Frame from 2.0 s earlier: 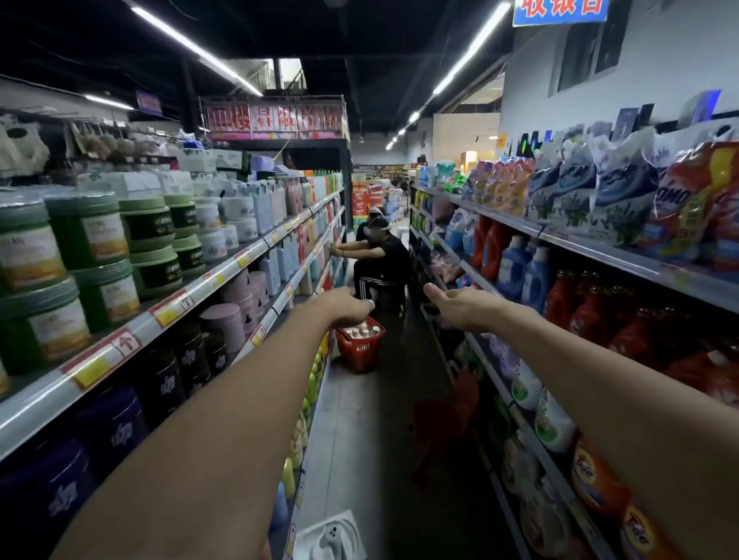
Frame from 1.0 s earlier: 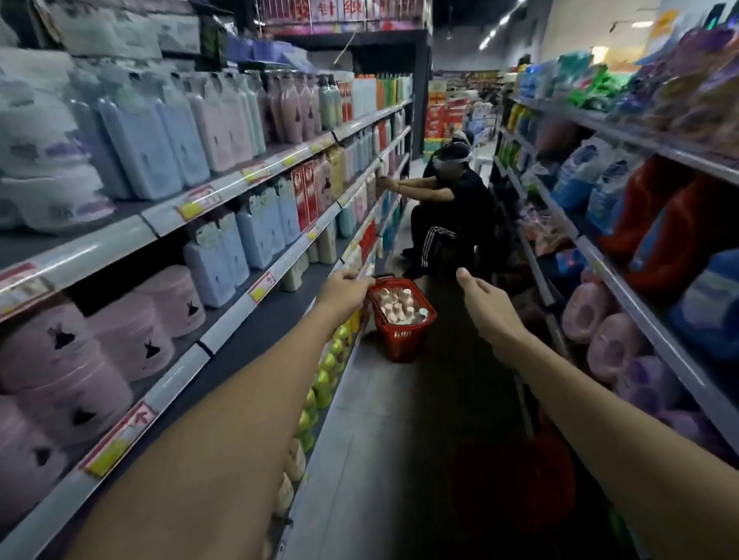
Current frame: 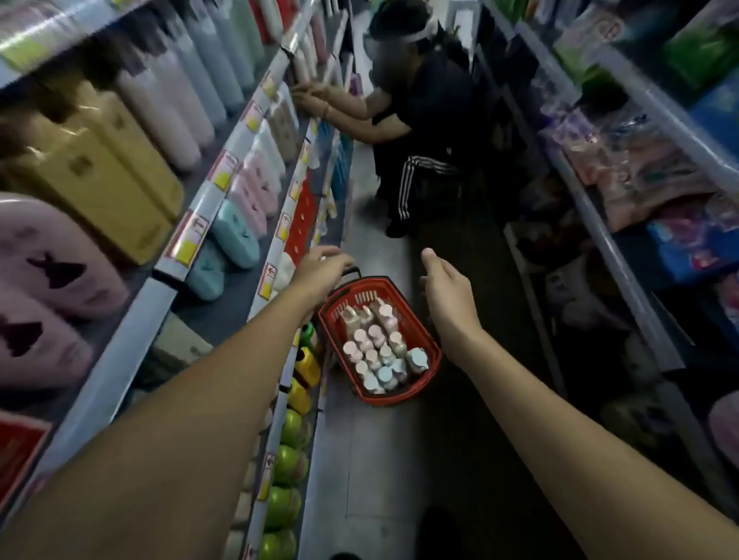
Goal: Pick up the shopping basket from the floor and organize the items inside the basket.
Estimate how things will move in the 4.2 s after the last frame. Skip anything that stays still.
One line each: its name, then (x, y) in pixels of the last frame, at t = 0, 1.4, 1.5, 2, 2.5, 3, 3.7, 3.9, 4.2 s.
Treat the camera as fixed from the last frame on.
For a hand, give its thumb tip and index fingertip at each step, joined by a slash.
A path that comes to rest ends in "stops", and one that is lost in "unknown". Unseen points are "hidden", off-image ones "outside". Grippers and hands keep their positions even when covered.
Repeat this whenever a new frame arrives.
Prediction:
red shopping basket: (378, 341) (375, 347) (375, 347) (397, 347) (405, 367) (425, 403) (462, 455) (472, 504) outside
left hand: (353, 255)/(343, 248) (350, 289)/(350, 281) (349, 290)/(350, 281) (353, 310)/(345, 305) (367, 325)/(364, 320) (395, 333)/(399, 327) (507, 358)/(518, 352) (563, 431)/(572, 420) outside
right hand: (428, 250)/(420, 254) (420, 355)/(430, 361) (422, 354)/(431, 359) (454, 330)/(464, 338) (470, 381)/(474, 383) (492, 441)/(499, 444) outside outside outside

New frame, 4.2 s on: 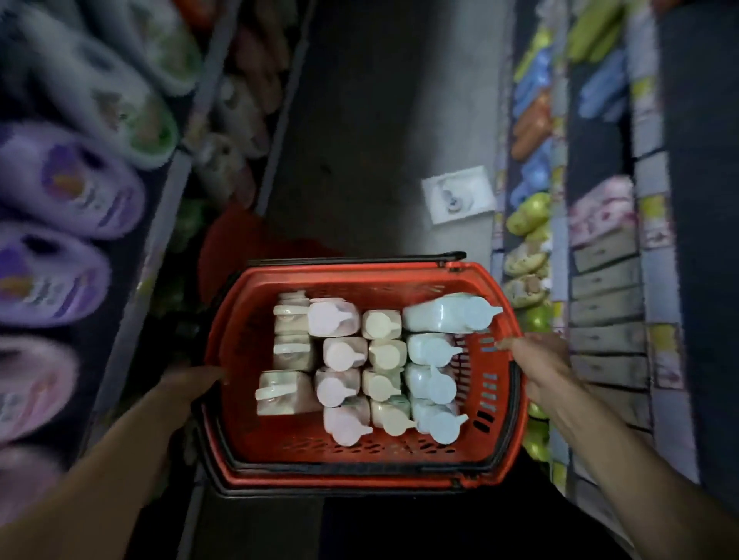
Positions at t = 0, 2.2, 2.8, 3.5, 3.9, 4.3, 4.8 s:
red shopping basket: (361, 375) (446, 280) (444, 288) (434, 276) stops
pale green-white pump bottle: (450, 315) (450, 315) (450, 315) (450, 315) (450, 315) (463, 326) (465, 332)
left hand: (236, 378)/(223, 372) (448, 219)/(457, 222) (451, 228)/(449, 222) (411, 258)/(433, 258) (416, 263)/(439, 257) (443, 278)/(463, 278) (436, 268)/(451, 274)
right hand: (492, 348)/(495, 340) (453, 345)/(445, 351) (465, 343)/(455, 358) (398, 271)/(412, 276) (406, 288)/(431, 288) (456, 329)/(485, 332) (468, 344)/(491, 342)

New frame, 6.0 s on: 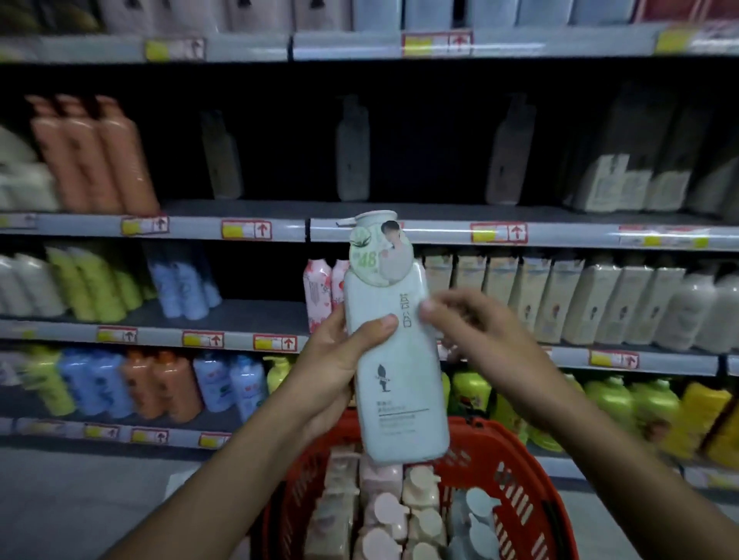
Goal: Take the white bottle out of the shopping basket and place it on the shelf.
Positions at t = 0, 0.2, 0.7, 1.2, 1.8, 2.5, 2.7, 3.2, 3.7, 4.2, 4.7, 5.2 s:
pale green-white pump bottle: (395, 352) (384, 339) (394, 275) (330, 142) (346, 161) (351, 160) (352, 159) (353, 159) (352, 176) stops
pale green-white pump bottle: (473, 510) (473, 510) (473, 510) (473, 510) (473, 510) (473, 510) (473, 510) (473, 510) (473, 510) (473, 510) (458, 497) (455, 427)
left hand: (395, 327)/(393, 303) (389, 307)/(386, 284) (378, 287)/(367, 263) (326, 172)/(316, 156) (335, 173)/(329, 156) (347, 188)/(337, 179) (347, 187)/(337, 178) (348, 190)/(336, 179) (354, 214)/(342, 201) (413, 465)/(410, 443) (414, 495)/(414, 477) (461, 480)/(437, 414)
right hand: (423, 307)/(421, 301) (381, 372)/(393, 329) (397, 289)/(404, 271) (332, 157)/(342, 139) (346, 175)/(351, 160) (349, 190)/(365, 187) (351, 189)/(366, 188) (354, 190)/(370, 192) (384, 217)/(394, 210) (455, 487)/(456, 474) (460, 485)/(474, 494) (454, 388)/(475, 376)

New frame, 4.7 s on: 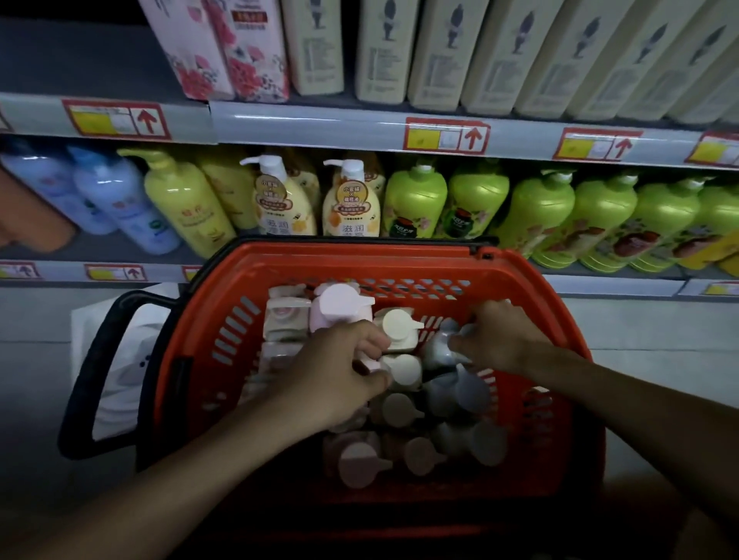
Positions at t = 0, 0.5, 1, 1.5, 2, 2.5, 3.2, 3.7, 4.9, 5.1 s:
pale green-white pump bottle: (446, 349) (486, 306) (334, 290) (166, 156) hidden hidden hidden hidden hidden hidden
left hand: (390, 374)/(392, 347) (475, 374)/(441, 265) (347, 364)/(366, 253) (140, 219)/(159, 91) unknown
right hand: (451, 336)/(467, 343) (499, 229)/(544, 197) (390, 174)/(413, 118) (174, 233)/(238, 148) unknown

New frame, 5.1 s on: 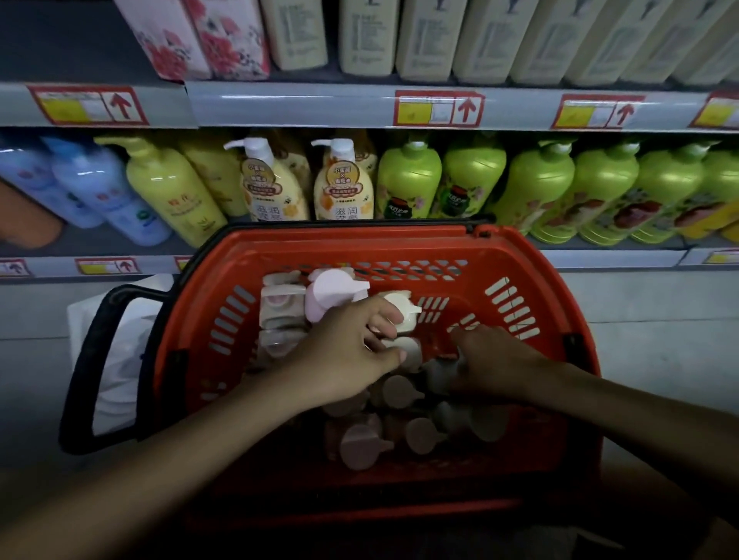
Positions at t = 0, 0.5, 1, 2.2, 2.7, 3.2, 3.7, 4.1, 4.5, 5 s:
pale green-white pump bottle: (445, 373) (472, 326) (456, 319) hidden outside outside outside outside outside outside
left hand: (403, 350)/(404, 320) (489, 381)/(456, 278) (483, 365)/(452, 255) unknown
right hand: (436, 373)/(453, 351) (477, 264)/(500, 316) (528, 222)/(506, 311) unknown

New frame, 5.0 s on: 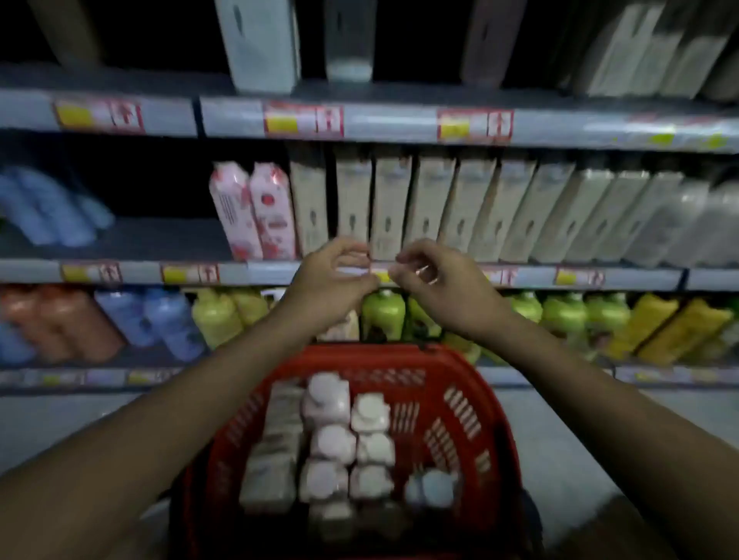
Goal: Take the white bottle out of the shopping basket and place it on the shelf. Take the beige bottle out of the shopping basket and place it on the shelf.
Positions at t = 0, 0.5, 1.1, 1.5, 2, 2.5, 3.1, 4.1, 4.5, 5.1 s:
pale green-white pump bottle: (431, 490) (421, 500) (418, 430) (388, 405) (355, 341) (356, 289) outside outside outside (342, 49)
left hand: (378, 278)/(372, 251) (348, 453)/(351, 433) (437, 473)/(409, 397) (413, 425)/(385, 363) (347, 310)/(358, 301) (351, 309)/(347, 281) outside (340, 42)/(330, 31) (349, 27)/(334, 13) (342, 271)/(335, 245)
right hand: (390, 269)/(397, 264) (408, 505)/(417, 495) (395, 391)/(420, 378) (399, 340)/(409, 361) (360, 390)/(348, 370) (367, 326)/(377, 299) outside (350, 44)/(369, 47) (360, 5)/(395, 7) (355, 240)/(362, 236)

